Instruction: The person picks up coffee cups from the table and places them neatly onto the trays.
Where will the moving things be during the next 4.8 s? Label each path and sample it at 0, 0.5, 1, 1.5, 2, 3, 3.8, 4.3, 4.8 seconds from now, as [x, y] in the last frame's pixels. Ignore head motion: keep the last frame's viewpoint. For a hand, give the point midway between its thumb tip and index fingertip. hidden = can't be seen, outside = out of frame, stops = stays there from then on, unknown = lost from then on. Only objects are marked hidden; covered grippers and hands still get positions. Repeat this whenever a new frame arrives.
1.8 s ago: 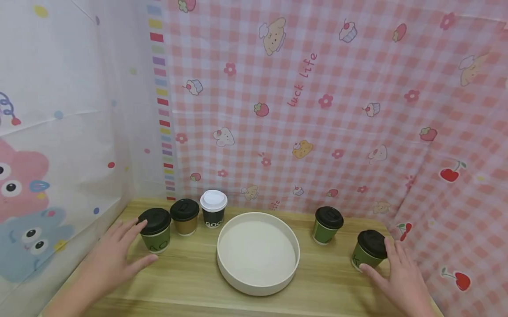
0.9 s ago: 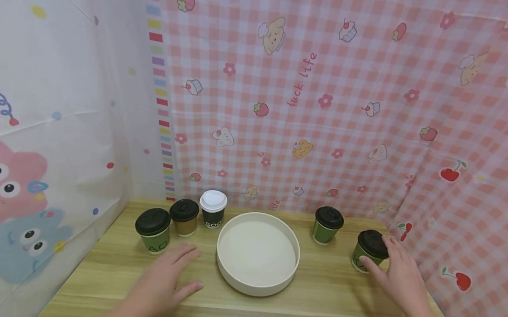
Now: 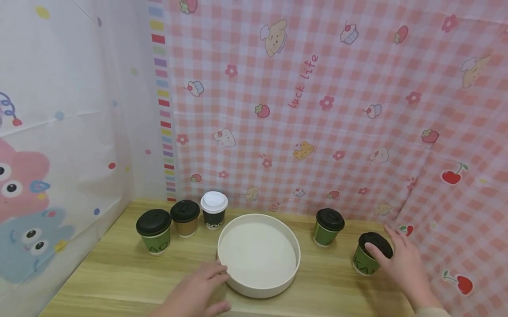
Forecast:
green coffee cup with black lid: [371, 254] [371, 254] [370, 253] [369, 253] [370, 253] [369, 252] [370, 246] [367, 243] [366, 240]
right hand: [368, 231] [364, 229] [357, 230] [355, 231] [356, 233] [358, 234] [359, 229] [357, 226] [356, 224]

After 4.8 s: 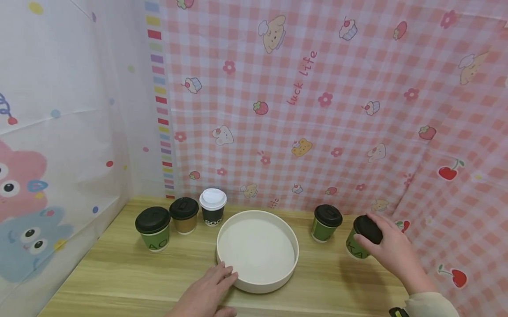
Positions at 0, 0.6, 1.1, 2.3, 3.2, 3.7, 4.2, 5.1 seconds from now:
green coffee cup with black lid: [364, 236] [356, 233] [348, 230] [320, 234] [306, 239] [300, 241] [292, 246] [266, 255]
right hand: [354, 220] [346, 218] [339, 215] [310, 222] [297, 227] [292, 230] [283, 234] [258, 243]

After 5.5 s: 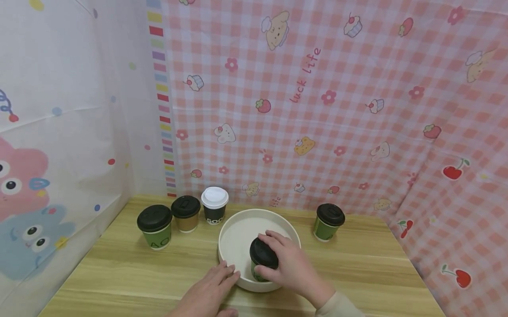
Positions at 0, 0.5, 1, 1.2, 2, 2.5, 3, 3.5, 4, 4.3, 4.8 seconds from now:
green coffee cup with black lid: [264, 259] [264, 259] [263, 260] [263, 260] [265, 258] [267, 258] [269, 258] [271, 258] [275, 257] [278, 256] [281, 255]
left hand: [240, 286] [240, 286] [239, 286] [240, 286] [241, 286] [241, 288] [244, 291] [249, 294] [257, 296] [260, 296] [267, 298]
right hand: [256, 247] [255, 249] [254, 250] [254, 250] [258, 248] [279, 253] [292, 257] [304, 263] [314, 262] [317, 262] [324, 252]

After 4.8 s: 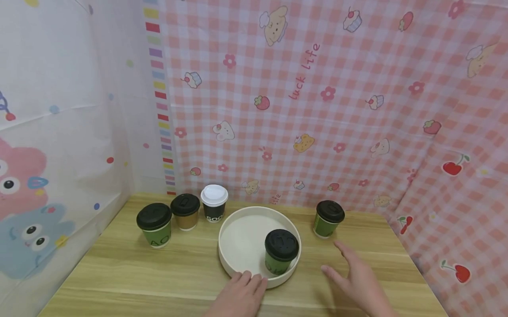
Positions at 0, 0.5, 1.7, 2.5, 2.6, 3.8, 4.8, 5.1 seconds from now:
green coffee cup with black lid: [280, 252] [282, 249] [287, 242] stops
left hand: [267, 295] [271, 296] [272, 284] [227, 261] stops
right hand: [324, 249] [330, 235] [339, 202] [335, 193] [332, 193] [325, 201] [319, 206] [318, 206]

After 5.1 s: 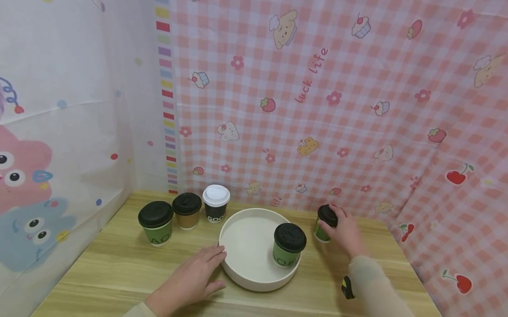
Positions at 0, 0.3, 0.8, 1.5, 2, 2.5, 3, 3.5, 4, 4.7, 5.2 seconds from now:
green coffee cup with black lid: [327, 224] [327, 224] [327, 223] [330, 222] [336, 214] [337, 214] [336, 230] [327, 250] [313, 260] [283, 260] [268, 256]
right hand: [320, 210] [320, 211] [321, 211] [323, 210] [331, 202] [331, 205] [328, 222] [317, 241] [302, 252] [273, 253] [260, 250]

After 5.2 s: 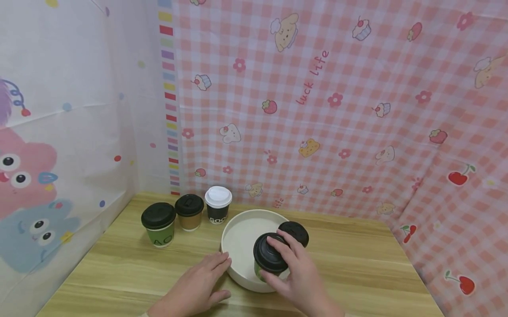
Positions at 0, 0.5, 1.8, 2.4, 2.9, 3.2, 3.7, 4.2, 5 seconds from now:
green coffee cup with black lid: [271, 256] [263, 255] [259, 259] [264, 258] [266, 259] [267, 260] [267, 260] [271, 260] [275, 259]
right hand: [262, 251] [255, 250] [252, 252] [257, 251] [259, 251] [271, 254] [274, 282] [264, 293] [268, 289]

